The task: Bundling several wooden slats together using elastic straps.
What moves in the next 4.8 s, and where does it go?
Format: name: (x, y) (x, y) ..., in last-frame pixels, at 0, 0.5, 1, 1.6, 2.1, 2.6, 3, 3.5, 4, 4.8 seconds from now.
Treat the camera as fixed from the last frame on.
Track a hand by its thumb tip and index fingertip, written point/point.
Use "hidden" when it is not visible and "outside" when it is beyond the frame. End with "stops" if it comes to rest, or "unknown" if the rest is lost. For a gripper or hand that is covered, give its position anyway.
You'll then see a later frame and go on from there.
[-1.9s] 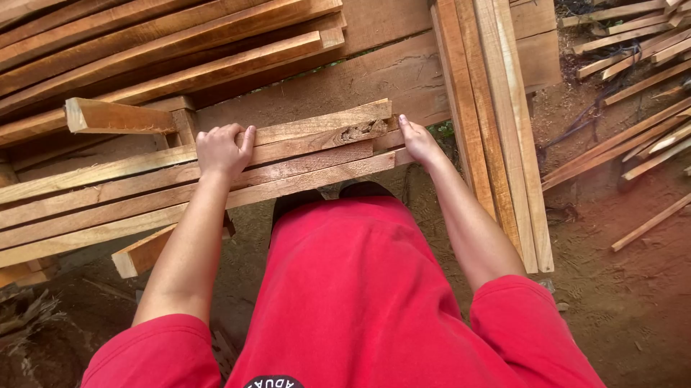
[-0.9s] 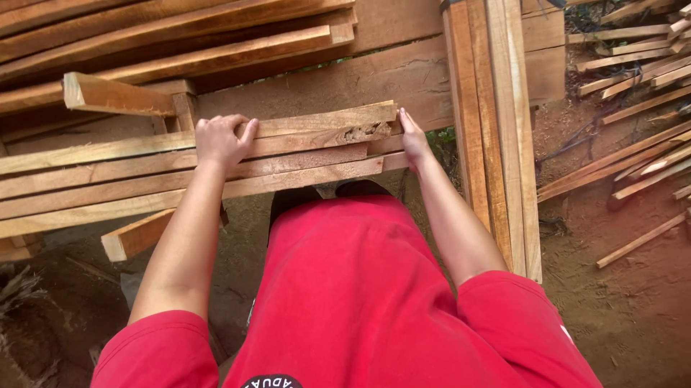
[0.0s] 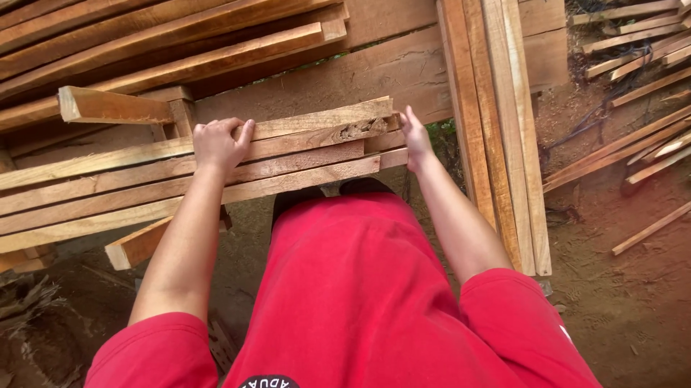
right hand: (414, 110)/(399, 111) (378, 175)/(373, 170) (376, 182)/(380, 185) (364, 179)/(371, 177) (379, 182)/(384, 180) (390, 179)/(394, 157) (426, 116)/(412, 115) (415, 124)/(409, 123) (399, 110)/(400, 113) (401, 168)/(400, 150)

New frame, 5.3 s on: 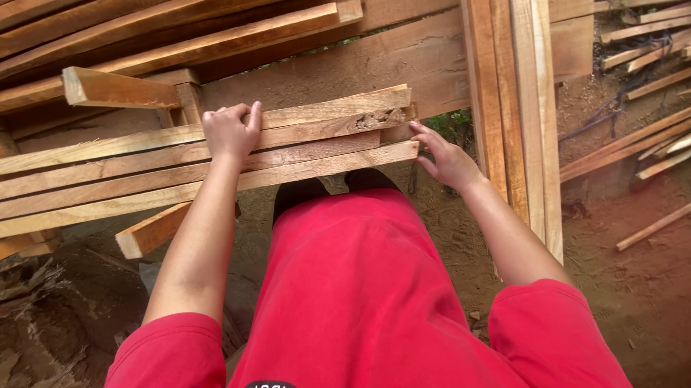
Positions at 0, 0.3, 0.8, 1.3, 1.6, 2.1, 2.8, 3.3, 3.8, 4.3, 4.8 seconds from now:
left hand: (259, 106)/(254, 118) (260, 107)/(254, 119) (259, 105)/(253, 118) (259, 105)/(252, 118) (257, 105)/(251, 117) (258, 107)/(251, 120) (259, 111)/(253, 121) (261, 117)/(255, 117) (255, 116)/(253, 117) (253, 118)/(253, 119) (231, 122)/(227, 129)
right hand: (415, 158)/(415, 140) (413, 159)/(417, 136) (367, 140)/(380, 140) (399, 132)/(405, 131) (419, 127)/(418, 116) (384, 118)/(394, 129) (402, 95)/(396, 82) (415, 98)/(406, 86) (409, 100)/(404, 94) (406, 97)/(403, 88) (411, 99)/(409, 85)

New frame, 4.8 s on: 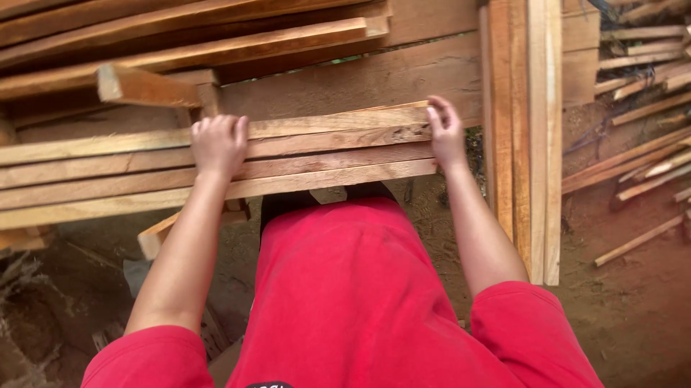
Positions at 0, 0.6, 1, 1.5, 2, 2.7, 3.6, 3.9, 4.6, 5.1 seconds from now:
bundle of pale wooden slats: (218, 165) (146, 167) (143, 174) (131, 183) (106, 183) (99, 186) (92, 180) (95, 185) (69, 172) (53, 166)
left hand: (245, 120)/(240, 127) (151, 103)/(148, 96) (105, 140)/(104, 136) (113, 160)/(95, 145) (100, 165)/(89, 150) (88, 163)/(75, 153) (92, 221)/(59, 174) (73, 232)/(72, 249) (10, 185)/(68, 187) outside/(38, 184)
right hand: (429, 111)/(427, 98) (188, 137)/(197, 100) (201, 134)/(225, 121) (205, 153)/(208, 128) (209, 152)/(215, 129) (200, 147)/(212, 130) (128, 214)/(97, 164) (141, 217)/(101, 168) (103, 180)/(64, 163) (103, 205)/(57, 155)

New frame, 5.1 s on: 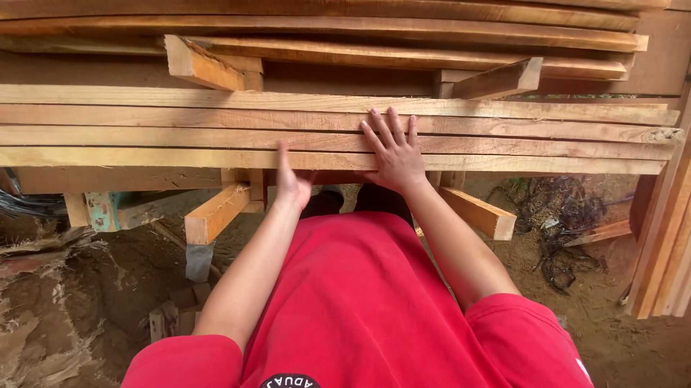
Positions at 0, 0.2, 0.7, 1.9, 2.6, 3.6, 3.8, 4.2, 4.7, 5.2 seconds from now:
bundle of pale wooden slats: (335, 133) (335, 135) (335, 142) (322, 154) (337, 137) (342, 134) (322, 114) stops
left hand: (277, 137)/(285, 147) (261, 143)/(274, 152) (262, 141)/(271, 149) (271, 141)/(279, 149) (333, 126)/(308, 94) (336, 134)/(314, 99) (334, 135)/(313, 106) (234, 181)/(234, 145) (162, 163)/(122, 104) (161, 163)/(122, 103)
right hand: (366, 177)/(362, 123) (357, 179)/(365, 123) (318, 112)/(334, 74) (323, 113)/(337, 107) (367, 131)/(390, 97) (370, 132)/(393, 97) (365, 132)/(391, 98) (262, 159)/(260, 122) (200, 167)/(218, 98) (201, 166)/(218, 98)

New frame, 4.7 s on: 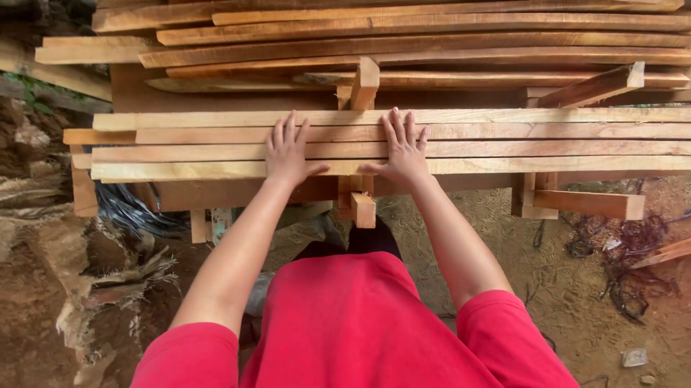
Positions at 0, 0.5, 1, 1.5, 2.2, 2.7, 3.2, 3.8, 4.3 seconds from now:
black elastic strap: hidden hidden hidden hidden hidden (216, 181) (279, 138) (270, 145) (303, 162)
left hand: (329, 168)/(307, 121) (325, 169)/(303, 121) (220, 149)/(191, 117) (166, 159)/(164, 155) (140, 189)/(141, 180) (158, 184)/(163, 186) (208, 176)/(212, 179) (269, 164)/(288, 157) (289, 157)/(301, 164)
right hand: (361, 171)/(383, 116) (359, 171)/(379, 117) (240, 151)/(243, 124) (178, 153)/(180, 148) (176, 191)/(186, 188) (211, 156)/(209, 161) (274, 82)/(270, 71) (236, 90)/(270, 103) (285, 127)/(255, 125)

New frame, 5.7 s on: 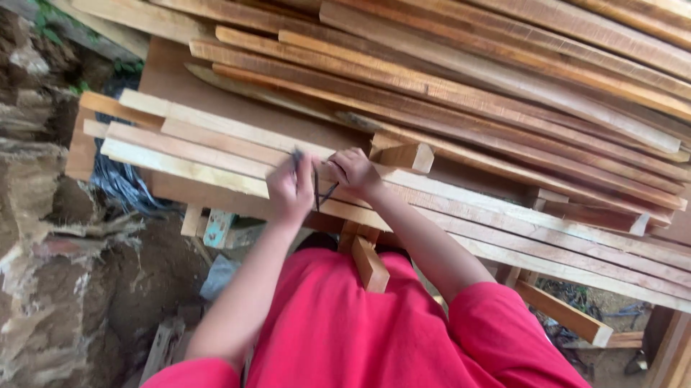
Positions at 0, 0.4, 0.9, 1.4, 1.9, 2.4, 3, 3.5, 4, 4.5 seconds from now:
black elastic strap: (318, 192) (329, 175) (316, 158) (344, 143) (331, 170) (337, 178) stops
left hand: (310, 153)/(320, 164) (326, 143)/(334, 152) (323, 156)/(334, 163) (312, 166)/(323, 182) (343, 156)/(337, 165) (351, 164)/(343, 154) (347, 154)/(342, 148) stops
right hand: (328, 162)/(330, 163) (346, 134)/(347, 156) (347, 113)/(330, 101) (343, 152)/(336, 157) (339, 177)/(342, 179) (342, 169)/(344, 176) (352, 142)/(348, 152) (352, 135)/(350, 144) (349, 157)/(347, 154) (352, 159)/(350, 154)

